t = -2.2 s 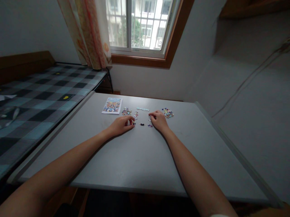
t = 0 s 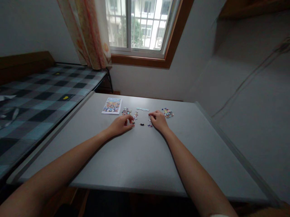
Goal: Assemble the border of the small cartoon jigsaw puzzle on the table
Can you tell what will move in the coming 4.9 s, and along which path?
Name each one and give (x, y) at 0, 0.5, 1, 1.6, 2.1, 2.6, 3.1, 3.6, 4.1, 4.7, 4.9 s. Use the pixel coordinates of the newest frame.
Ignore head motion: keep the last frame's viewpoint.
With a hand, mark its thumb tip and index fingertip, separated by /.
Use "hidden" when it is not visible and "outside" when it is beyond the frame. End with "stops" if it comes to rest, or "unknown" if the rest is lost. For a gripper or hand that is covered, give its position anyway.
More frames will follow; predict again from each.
left hand: (133, 125)/(132, 122) (133, 125)/(130, 123) (133, 124)/(133, 122) (132, 120)/(134, 116) (134, 122)/(135, 117) (134, 122)/(133, 117) (134, 121)/(134, 118) (133, 123)/(133, 121) (132, 124)/(133, 123) stops
right hand: (151, 116)/(148, 115) (152, 116)/(148, 116) (151, 116)/(148, 116) (142, 116)/(138, 114) (135, 120)/(133, 119) (136, 120)/(136, 121) (138, 119)/(137, 121) (141, 119)/(140, 119) (143, 125)/(142, 124) (142, 122)/(142, 123) (143, 122)/(142, 123)

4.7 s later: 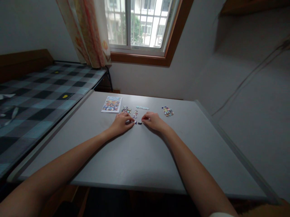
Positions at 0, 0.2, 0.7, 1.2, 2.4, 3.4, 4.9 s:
black and white puzzle piece: (136, 122) (136, 122) (136, 123) (137, 121) (143, 124) stops
left hand: (133, 123)/(134, 122) (133, 123)/(134, 123) (133, 123)/(133, 122) (135, 124)/(135, 121) (137, 129)/(142, 126) (134, 124)/(138, 120) (122, 113)/(122, 109)
right hand: (143, 121)/(142, 122) (143, 120)/(142, 121) (140, 121)/(139, 122) (139, 121)/(139, 121) (145, 123)/(143, 123) (146, 118)/(144, 119) (157, 112)/(156, 114)

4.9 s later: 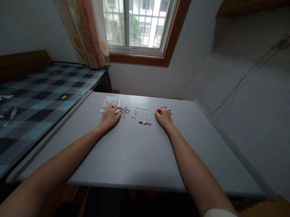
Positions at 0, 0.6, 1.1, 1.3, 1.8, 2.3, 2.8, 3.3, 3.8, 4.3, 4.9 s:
white and navy puzzle piece: hidden (117, 112) (117, 111) (118, 107) (133, 120) (134, 122) stops
left hand: (121, 112)/(121, 109) (122, 113)/(120, 111) (120, 111)/(117, 110) (119, 109)/(117, 108) (133, 123)/(132, 120) (132, 123)/(134, 121) (134, 124)/(135, 123) stops
right hand: (156, 112)/(155, 113) (156, 111)/(154, 113) (155, 111)/(153, 113) (155, 112)/(153, 113) (152, 112)/(150, 114) (143, 122)/(143, 121) (141, 123)/(140, 123) (140, 124)/(139, 123) (138, 124)/(138, 123) (137, 124)/(137, 123) (140, 123)/(135, 124)

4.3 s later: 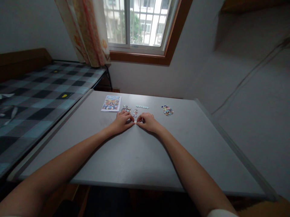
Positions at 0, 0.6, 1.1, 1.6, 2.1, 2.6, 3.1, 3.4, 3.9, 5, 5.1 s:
black and white puzzle piece: hidden hidden (141, 127) (144, 122) stops
left hand: (134, 123)/(133, 122) (134, 123)/(133, 122) (136, 129)/(139, 128) (139, 134)/(144, 125) (140, 135)/(144, 125) (140, 135)/(144, 125) (140, 135)/(144, 125) (140, 135)/(144, 125) (125, 114)/(125, 110) (124, 115)/(122, 108) (124, 115)/(122, 108)
right hand: (137, 123)/(137, 122) (140, 123)/(136, 124) (149, 121)/(148, 121) (150, 124)/(150, 124) (150, 123)/(149, 123) (150, 123)/(149, 124) (148, 122)/(149, 123) (148, 123)/(149, 123) (148, 119)/(148, 120) stops

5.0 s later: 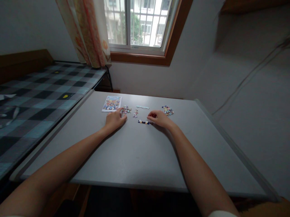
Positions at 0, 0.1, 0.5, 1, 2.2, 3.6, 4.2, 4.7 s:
blue patterned puzzle piece: hidden hidden hidden hidden (120, 115) (134, 120) (135, 121) (136, 121)
left hand: (125, 115)/(123, 108) (125, 115)/(122, 108) (127, 116)/(124, 109) (126, 114)/(123, 111) (123, 115)/(124, 114) (134, 119)/(134, 120) (133, 121)/(134, 120) (134, 121)/(134, 120)
right hand: (148, 118)/(148, 120) (148, 118)/(148, 119) (148, 117)/(148, 119) (151, 115)/(150, 116) (151, 115)/(150, 116) (141, 122)/(140, 122) stops

